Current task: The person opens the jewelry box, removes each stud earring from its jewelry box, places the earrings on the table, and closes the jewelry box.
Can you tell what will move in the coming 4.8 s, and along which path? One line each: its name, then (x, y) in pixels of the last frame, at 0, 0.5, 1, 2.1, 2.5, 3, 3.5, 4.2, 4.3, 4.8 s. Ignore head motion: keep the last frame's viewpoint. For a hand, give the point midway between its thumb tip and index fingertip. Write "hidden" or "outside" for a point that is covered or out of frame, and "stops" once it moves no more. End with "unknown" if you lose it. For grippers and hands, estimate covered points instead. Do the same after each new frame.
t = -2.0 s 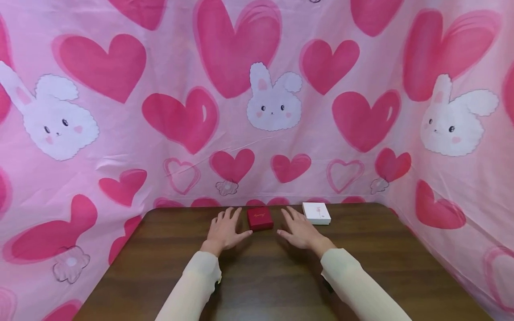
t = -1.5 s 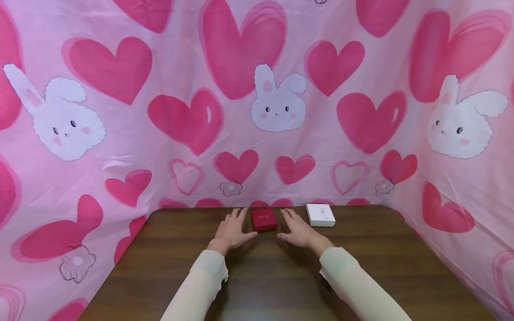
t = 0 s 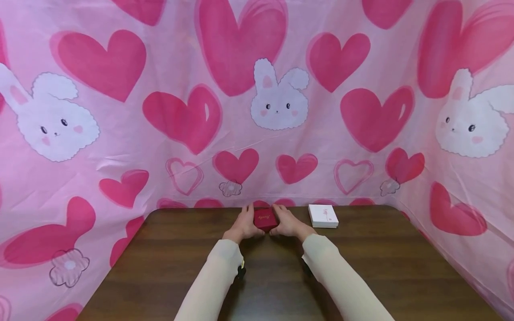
red jewelry box base: (266, 223) (266, 224) (265, 226) (266, 227) (267, 228) (268, 231) (271, 236) (273, 243) (274, 243) (276, 248)
red jewelry box lid: (265, 217) (265, 218) (265, 220) (266, 220) (267, 221) (268, 224) (271, 228) (273, 236) (273, 237) (275, 242)
left hand: (259, 219) (261, 221) (260, 226) (261, 228) (262, 229) (264, 230) (265, 234) (268, 242) (269, 243) (270, 248)
right hand: (270, 220) (267, 223) (267, 224) (269, 224) (271, 225) (272, 229) (275, 232) (277, 241) (278, 242) (280, 248)

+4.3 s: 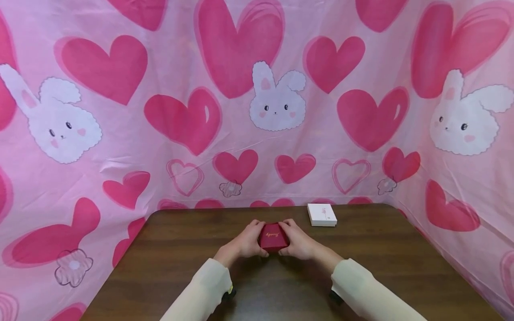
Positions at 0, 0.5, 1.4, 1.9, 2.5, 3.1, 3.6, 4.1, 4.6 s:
red jewelry box base: (274, 242) (276, 247) (278, 252) stops
red jewelry box lid: (273, 235) (275, 240) (277, 246) stops
left hand: (269, 242) (270, 246) (273, 253) (271, 253) (269, 255) stops
right hand: (277, 240) (280, 246) (282, 252) (282, 252) (273, 253) stops

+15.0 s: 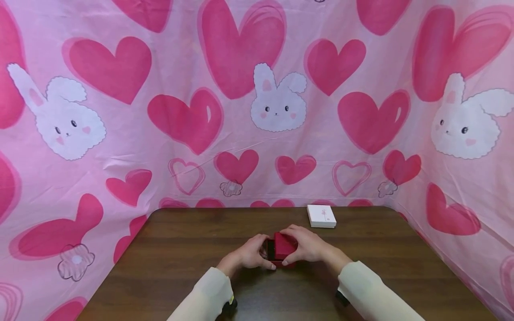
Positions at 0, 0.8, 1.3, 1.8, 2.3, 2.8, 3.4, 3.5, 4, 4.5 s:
red jewelry box lid: (287, 244) (287, 244) (287, 245) (294, 245) (293, 245) (293, 244) (296, 245) (297, 244) (301, 244) (304, 242)
right hand: (281, 251) (282, 251) (281, 250) (288, 250) (288, 251) (287, 250) (291, 250) (292, 250) (296, 251) (301, 249)

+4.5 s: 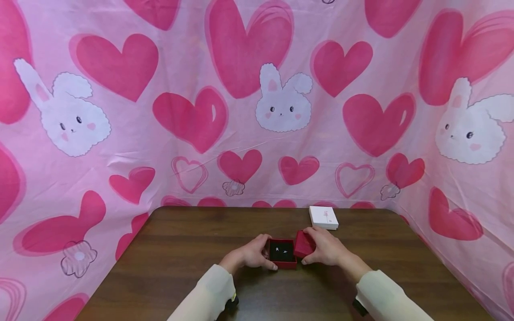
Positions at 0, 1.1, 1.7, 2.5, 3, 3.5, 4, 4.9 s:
red jewelry box lid: (306, 243) (311, 241) (317, 242) (320, 244) stops
right hand: (303, 250) (308, 246) (314, 248) (319, 250) (319, 250) (319, 251) (318, 253) (306, 250)

